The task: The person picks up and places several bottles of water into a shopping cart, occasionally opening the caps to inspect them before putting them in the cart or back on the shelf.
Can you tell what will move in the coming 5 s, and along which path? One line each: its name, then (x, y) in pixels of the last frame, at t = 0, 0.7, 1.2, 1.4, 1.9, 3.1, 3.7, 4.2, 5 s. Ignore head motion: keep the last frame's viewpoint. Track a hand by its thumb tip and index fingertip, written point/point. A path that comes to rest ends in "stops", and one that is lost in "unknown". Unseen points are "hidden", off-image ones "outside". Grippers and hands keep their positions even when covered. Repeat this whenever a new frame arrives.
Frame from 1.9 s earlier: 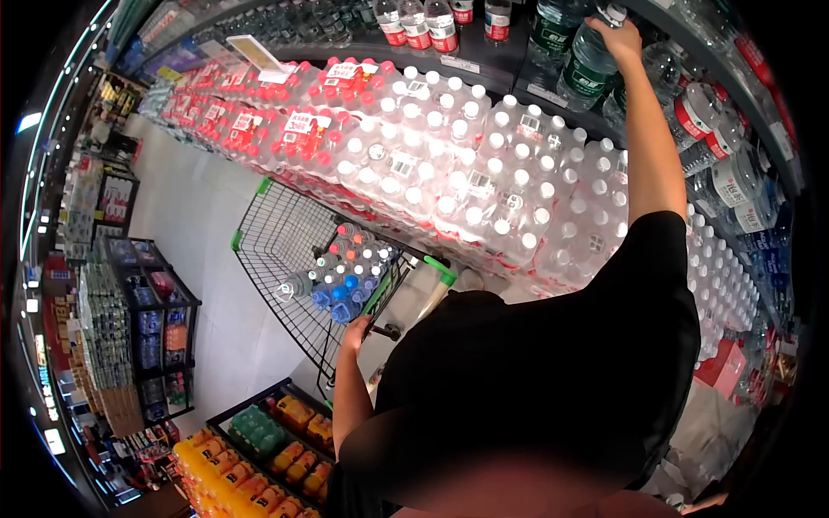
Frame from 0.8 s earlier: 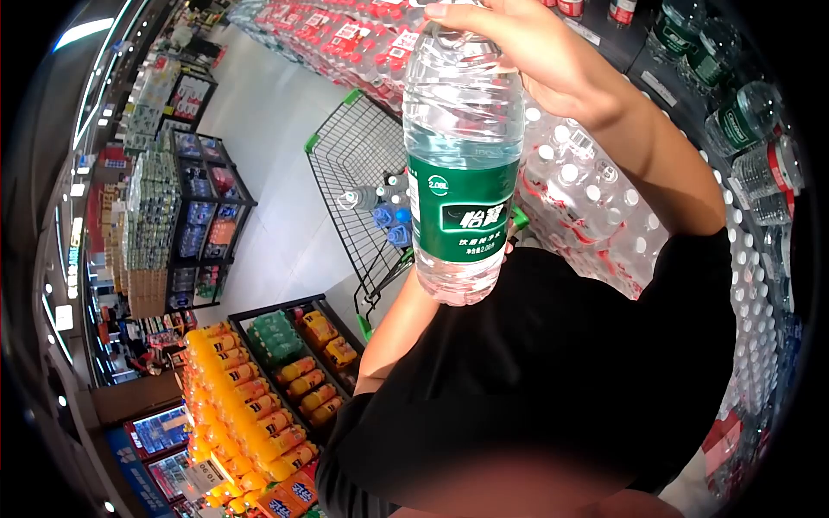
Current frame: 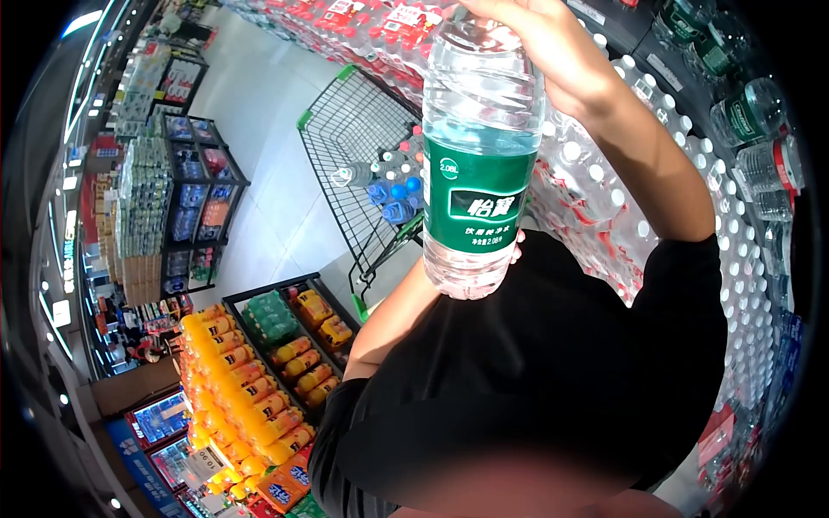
large green-label water bottle: (479, 158) (520, 166) (520, 188) (519, 202) (560, 183) (364, 135) (357, 144) (375, 150) (374, 150)
shopping cart with green trim: (367, 175) (367, 175) (367, 175) (367, 175) (367, 175) (367, 175) (367, 175) (331, 116) (285, 127)
left hand: (453, 188)/(511, 196) (455, 158)/(477, 146) (495, 146)/(496, 115) (525, 161)/(522, 130) (587, 172)/(560, 126) (323, 78)/(327, 89) (338, 127)/(337, 129) (359, 136)/(359, 138) (396, 215)/(394, 221)
right hand: outside (496, 167)/(489, 122) (507, 204)/(506, 171) (505, 220)/(500, 184) (545, 199)/(542, 168) (531, 157)/(534, 121) (505, 210)/(512, 187) (468, 207)/(473, 187) (495, 201)/(494, 185)

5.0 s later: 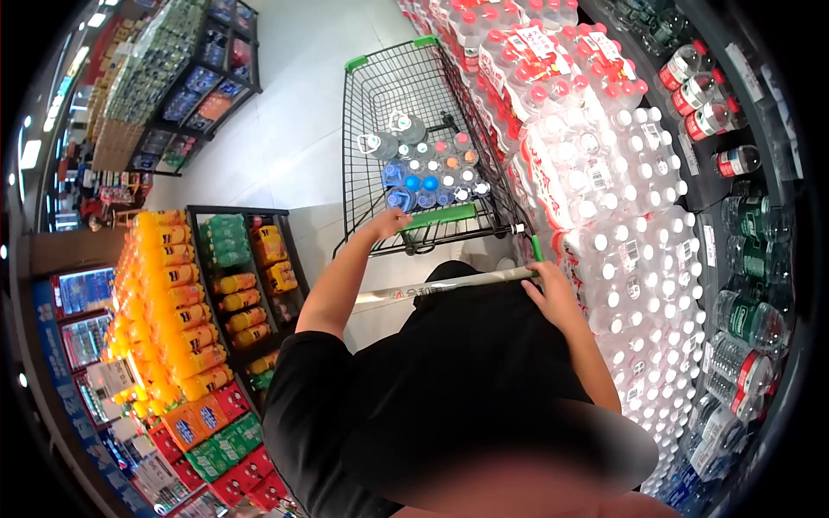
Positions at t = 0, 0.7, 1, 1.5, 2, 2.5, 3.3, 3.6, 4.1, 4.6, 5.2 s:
shopping cart with green trim: (421, 153) (420, 168) (418, 170) (419, 175) (417, 195) (422, 228) (434, 269) (434, 266) (434, 261) (432, 251) (425, 236)
left hand: (411, 221)/(404, 223) (414, 255)/(408, 249) (381, 270)/(377, 256) (375, 271)/(377, 256) (371, 298)/(372, 284) (382, 338)/(383, 322) (400, 383)/(402, 369) (403, 379)/(405, 364) (404, 375)/(406, 359) (399, 366)/(401, 350) (387, 348)/(390, 333)
right hand: (527, 284)/(533, 268) (513, 298)/(510, 278) (501, 291)/(505, 287) (498, 293)/(501, 287) (489, 331)/(491, 322) (495, 368)/(496, 363) (512, 401)/(514, 397) (515, 399)/(516, 395) (516, 395)/(518, 388) (511, 388)/(514, 382) (504, 371)/(507, 366)

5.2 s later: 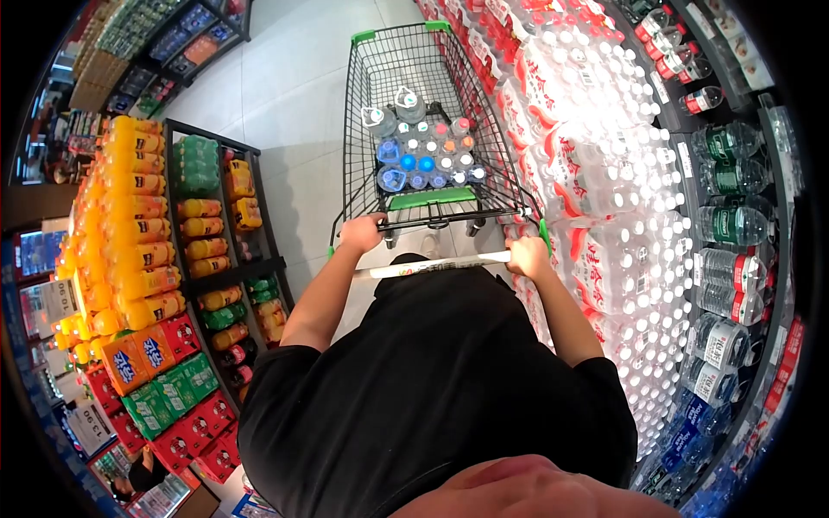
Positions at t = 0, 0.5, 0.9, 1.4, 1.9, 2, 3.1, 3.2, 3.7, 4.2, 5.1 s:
shopping cart with green trim: (420, 139) (418, 137) (420, 142) (435, 144) (448, 152) (448, 153) (462, 178) (462, 179) (453, 164) (437, 142) (438, 134)
left hand: (380, 234)/(384, 218) (381, 232)/(384, 216) (382, 233)/(383, 218) (394, 238)/(395, 222) (413, 251)/(411, 233) (413, 251)/(410, 234) (425, 280)/(423, 262) (424, 281)/(423, 264) (414, 264)/(413, 247) (395, 241)/(396, 219) (441, 231)/(425, 243)
right hand: (513, 256)/(513, 252) (509, 253)/(513, 247) (510, 252)/(515, 248) (524, 253)/(526, 247) (542, 257)/(542, 251) (540, 259)/(541, 254) (549, 292)/(547, 285) (548, 294)/(548, 285) (543, 276)/(541, 272) (529, 250)/(526, 246) (561, 244)/(562, 228)

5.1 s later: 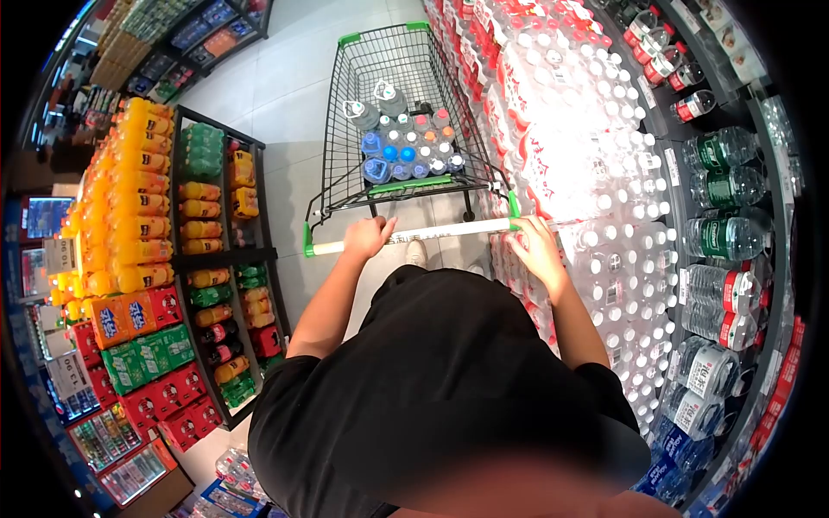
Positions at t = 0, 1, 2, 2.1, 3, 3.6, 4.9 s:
shopping cart with green trim: (400, 129) (407, 116) (410, 113) (409, 105) (414, 96) (417, 100) (430, 104)
large red-label water bottle: (723, 286) (723, 286) (723, 286) (723, 286) (716, 289) (723, 275) (678, 253)
left hand: (395, 221)/(382, 233) (400, 195)/(387, 208) (408, 189)/(394, 198) (408, 188)/(393, 200) (406, 186)/(394, 198) (406, 188)/(394, 198) (471, 192)/(476, 170)
right hand: (512, 239)/(514, 223) (533, 248)/(534, 237) (731, 293)/(741, 302) (742, 292)/(752, 308) (755, 283)/(755, 307) (748, 267)/(753, 274) (719, 251)/(725, 237)

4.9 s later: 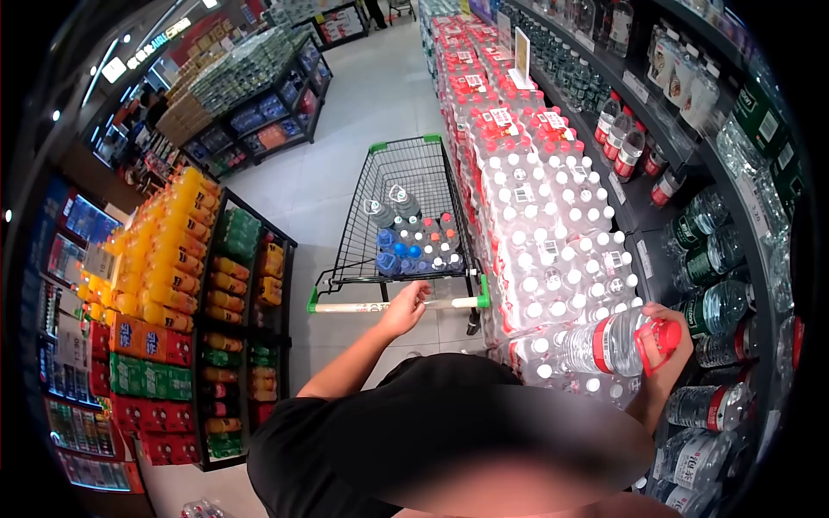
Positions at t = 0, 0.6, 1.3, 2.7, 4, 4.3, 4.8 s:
large red-label water bottle: (611, 344) (640, 335) (621, 348) (436, 191) (429, 205) (429, 197) (430, 212)
left hand: (422, 303)/(426, 285) (584, 394)/(623, 374) (603, 375)/(613, 369) (481, 128)/(477, 119) (434, 191)/(435, 189) (421, 192)/(425, 191) (433, 283)/(429, 272)
right hand: (648, 331)/(656, 314) (641, 320)/(648, 310) (608, 351)/(632, 316) (526, 307)/(554, 272) (482, 299)/(501, 283) (489, 288)/(502, 271) (578, 327)/(590, 315)

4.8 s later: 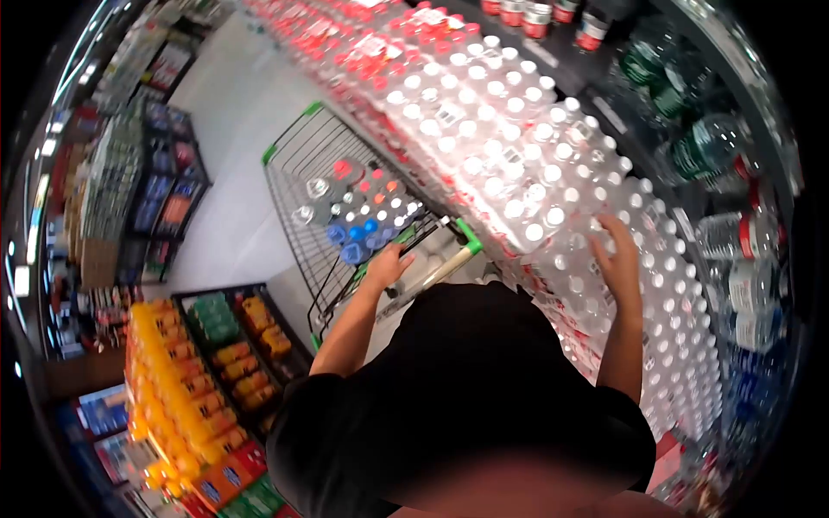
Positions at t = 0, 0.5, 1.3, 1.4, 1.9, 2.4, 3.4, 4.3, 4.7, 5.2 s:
shopping cart with green trim: (356, 210) (350, 218) (377, 229) (376, 229) (381, 230) (389, 232) (365, 264) (368, 337) stops
large red-label water bottle: (736, 236) (735, 232) (731, 233) (732, 236) (730, 232) (731, 232) (730, 225) (690, 268) (620, 279) (582, 289)
left hand: (413, 258)/(402, 248) (414, 267)/(400, 255) (426, 284)/(413, 273) (426, 286)/(413, 274) (425, 291)/(413, 278) (431, 297)/(419, 287) (442, 283)/(433, 268) (492, 301)/(495, 274) (590, 391)/(606, 386) (592, 367)/(594, 360)
right hand: (596, 240)/(601, 219) (759, 217)/(777, 231) (767, 215)/(780, 230) (769, 215)/(782, 225) (767, 217)/(777, 227) (768, 218)/(775, 229) (751, 221)/(764, 229) (746, 303)/(757, 277) (612, 342)/(622, 289) (585, 330)/(584, 287)

